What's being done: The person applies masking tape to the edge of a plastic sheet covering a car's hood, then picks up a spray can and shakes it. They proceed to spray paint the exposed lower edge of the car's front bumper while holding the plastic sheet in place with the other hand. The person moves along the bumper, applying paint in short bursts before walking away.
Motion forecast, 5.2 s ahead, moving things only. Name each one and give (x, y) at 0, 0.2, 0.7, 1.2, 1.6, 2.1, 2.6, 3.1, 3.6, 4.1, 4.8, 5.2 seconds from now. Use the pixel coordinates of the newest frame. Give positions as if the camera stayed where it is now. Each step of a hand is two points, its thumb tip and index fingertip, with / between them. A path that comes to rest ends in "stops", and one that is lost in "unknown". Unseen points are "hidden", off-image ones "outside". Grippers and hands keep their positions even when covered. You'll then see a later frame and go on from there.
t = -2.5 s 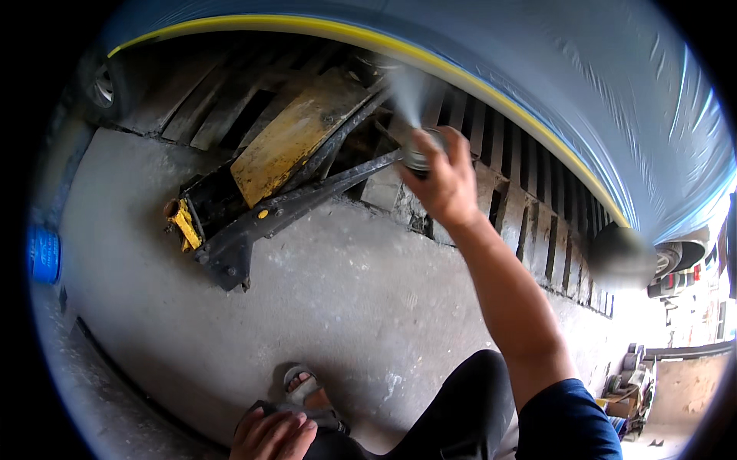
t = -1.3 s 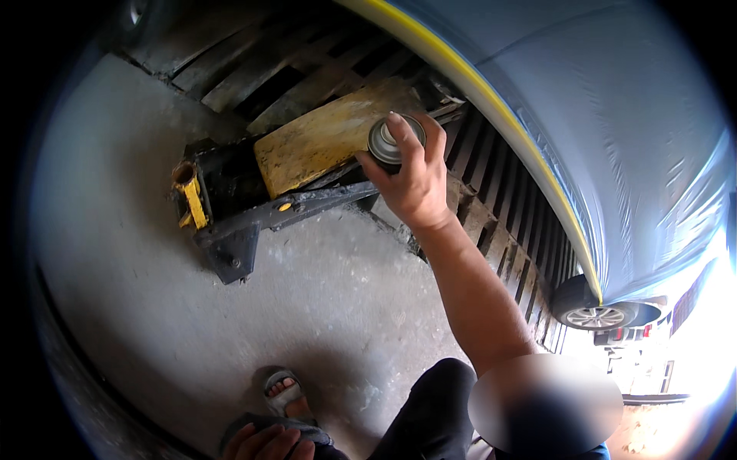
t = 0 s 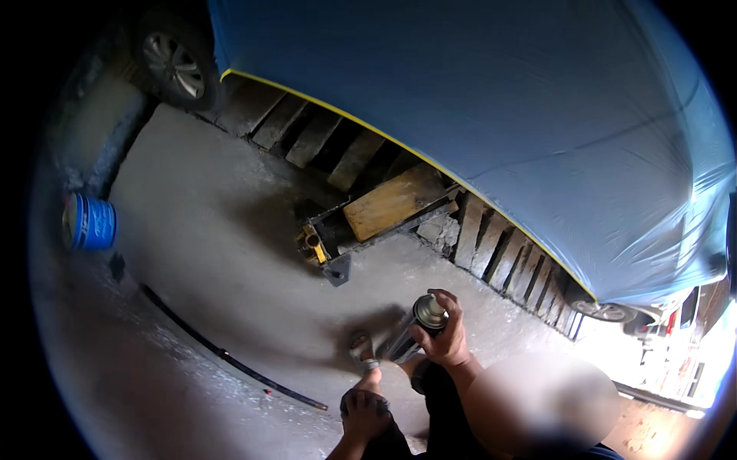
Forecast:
black aerosol spray can: (417, 324) (404, 309) (364, 270) (267, 231) (277, 200) (283, 199) (282, 203) (291, 202) (379, 238) (322, 200) (331, 190) (358, 209)
left hand: (386, 414)/(376, 399) (369, 425)/(356, 399) (206, 299)/(202, 281) (221, 82)/(223, 81) (226, 68)/(228, 63) (224, 66)/(226, 67) (232, 64)/(219, 61) (220, 69)/(211, 62) outside unknown
right hand: (412, 328)/(440, 296) (396, 309)/(426, 273) (352, 262)/(391, 247) (264, 224)/(295, 218) (266, 193)/(290, 189) (275, 189)/(298, 185) (277, 194)/(299, 189) (285, 191)/(309, 190) (398, 230)/(417, 247) (334, 180)/(359, 179) (347, 172)/(369, 172) (375, 197)/(395, 208)

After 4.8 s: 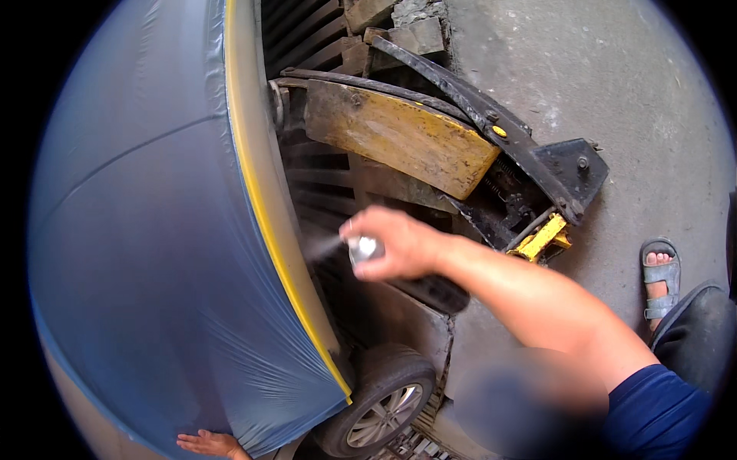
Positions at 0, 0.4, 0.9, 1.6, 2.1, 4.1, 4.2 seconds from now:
black aerosol spray can: (409, 274) (402, 229) (399, 320) (395, 186) (379, 88) (416, 340) (416, 346)
right hand: (363, 268)/(348, 231) (360, 214)/(355, 164) (385, 331)/(359, 301) (346, 173)/(340, 106) (326, 35)/outside (405, 336)/(385, 325) (407, 347)/(386, 336)

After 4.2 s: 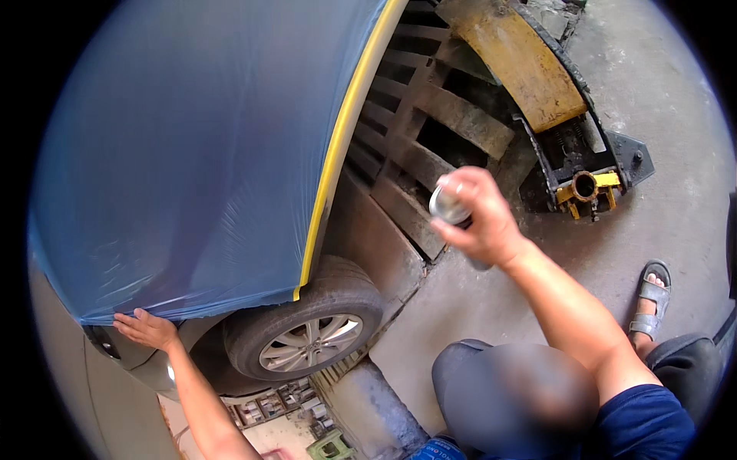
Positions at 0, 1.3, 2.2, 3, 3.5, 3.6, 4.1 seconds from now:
black aerosol spray can: (459, 219) (500, 165) (467, 186) (494, 127) (503, 101) (538, 90) (481, 203)
right hand: (437, 224)/(440, 184) (480, 160)/(500, 118) (444, 186)/(452, 146) (467, 119)/(484, 81) (474, 117)/(491, 72) (513, 61)/(541, 29) (446, 190)/(448, 147)

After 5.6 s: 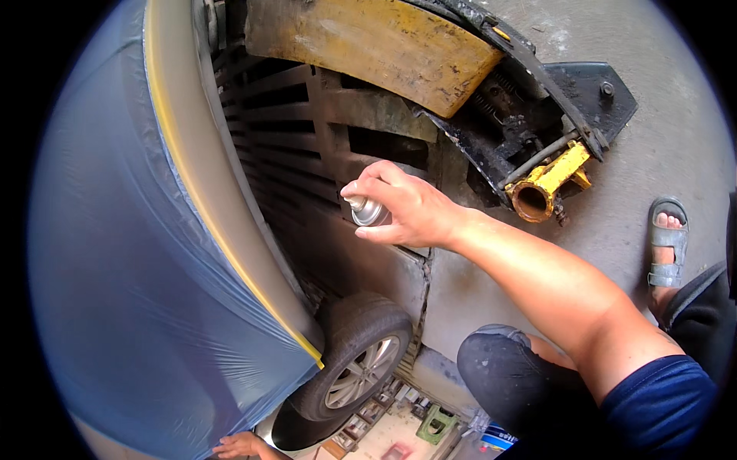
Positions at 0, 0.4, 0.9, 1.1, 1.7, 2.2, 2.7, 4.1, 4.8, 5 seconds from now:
black aerosol spray can: (382, 214) (383, 222) (385, 243) (383, 244) (421, 337) hidden hidden hidden hidden hidden
left hand: (220, 438)/(212, 448) (220, 439)/(213, 448) (224, 438)/(215, 449) (223, 434)/(215, 445) (227, 425)/(223, 437) (286, 454)/(277, 446) outside unknown
right hand: (365, 233)/(347, 193) (370, 241)/(351, 204) (376, 258)/(356, 224) (374, 262)/(353, 227) (408, 361)/(391, 328) unknown

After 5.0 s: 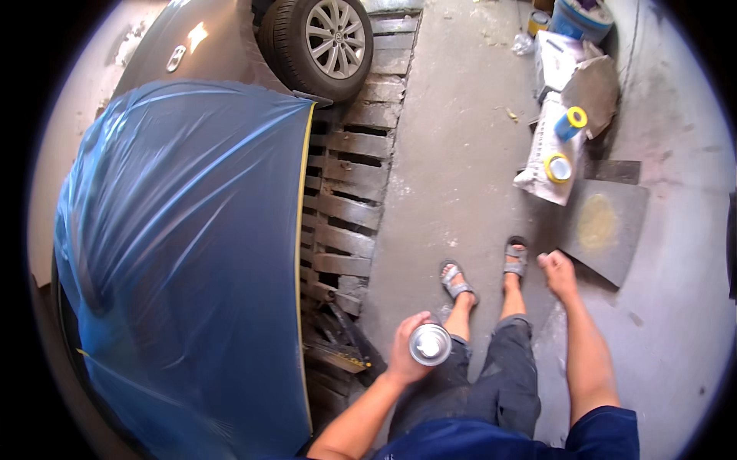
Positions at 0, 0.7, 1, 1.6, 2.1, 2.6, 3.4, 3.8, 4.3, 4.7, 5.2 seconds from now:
black aerosol spray can: (430, 343) (476, 314) (478, 308) (468, 308) (421, 350) (380, 413) (383, 440) (397, 445) (397, 442) (401, 443) (420, 431)
white spray can cap: (560, 168) (560, 167) (557, 187) (530, 250) (404, 413) outside outside outside outside outside outside
left hand: (447, 348)/(420, 316) (490, 325)/(467, 292) (492, 318)/(467, 285) (487, 311)/(453, 281) (450, 352)/(408, 329) (416, 419)/(380, 400) (420, 453)/(384, 433) (439, 455)/(405, 441) (441, 438)/(407, 422) (445, 430)/(392, 421) (401, 396)/(396, 383)
right hand: (541, 257)/(547, 268) (559, 173)/(565, 167) (559, 194)/(566, 192) (534, 274)/(520, 232) (447, 404)/(412, 372) outside/(349, 453) unknown

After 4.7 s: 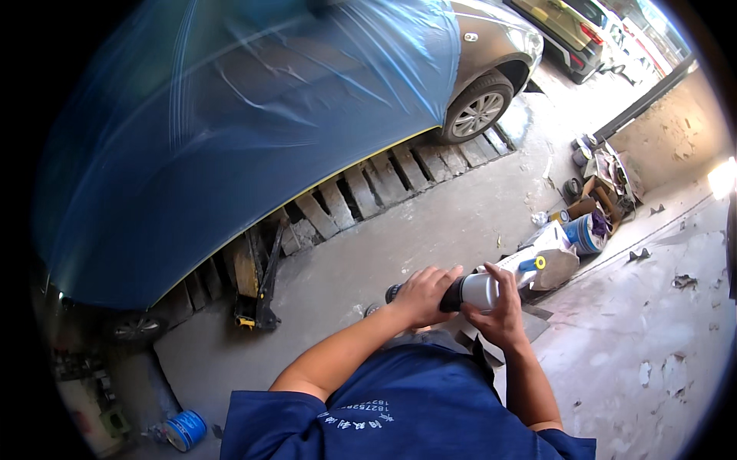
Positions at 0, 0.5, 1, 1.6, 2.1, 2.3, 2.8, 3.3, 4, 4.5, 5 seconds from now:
black aerosol spray can: (440, 294) (481, 276) (537, 262) (561, 212) (581, 185) (584, 182) (603, 162) (600, 148) (588, 157) (585, 165) (585, 156)
white spray can cap: (480, 291) (512, 282) (551, 267) (574, 217) (594, 194) (594, 190) (610, 169) (608, 154) (592, 161) (587, 168) (587, 159)
left hand: (454, 310)/(462, 267) (426, 280)/(419, 274) (430, 233)/(425, 236) (445, 196)/(436, 197) (480, 181)/(470, 181) (491, 179)/(486, 190) (531, 163)/(526, 167) (551, 133)/(537, 136) (559, 127)/(543, 129) (579, 130)/(569, 134) (581, 130)/(570, 133)
right hand: (468, 307)/(488, 264) (500, 293)/(526, 257) (540, 273)/(559, 254) (567, 221)/(580, 208) (588, 195)/(601, 192) (589, 190)/(601, 188) (606, 169)/(614, 166) (605, 154)/(611, 153) (591, 161)/(595, 162) (585, 167)/(590, 169) (585, 160)/(589, 159)

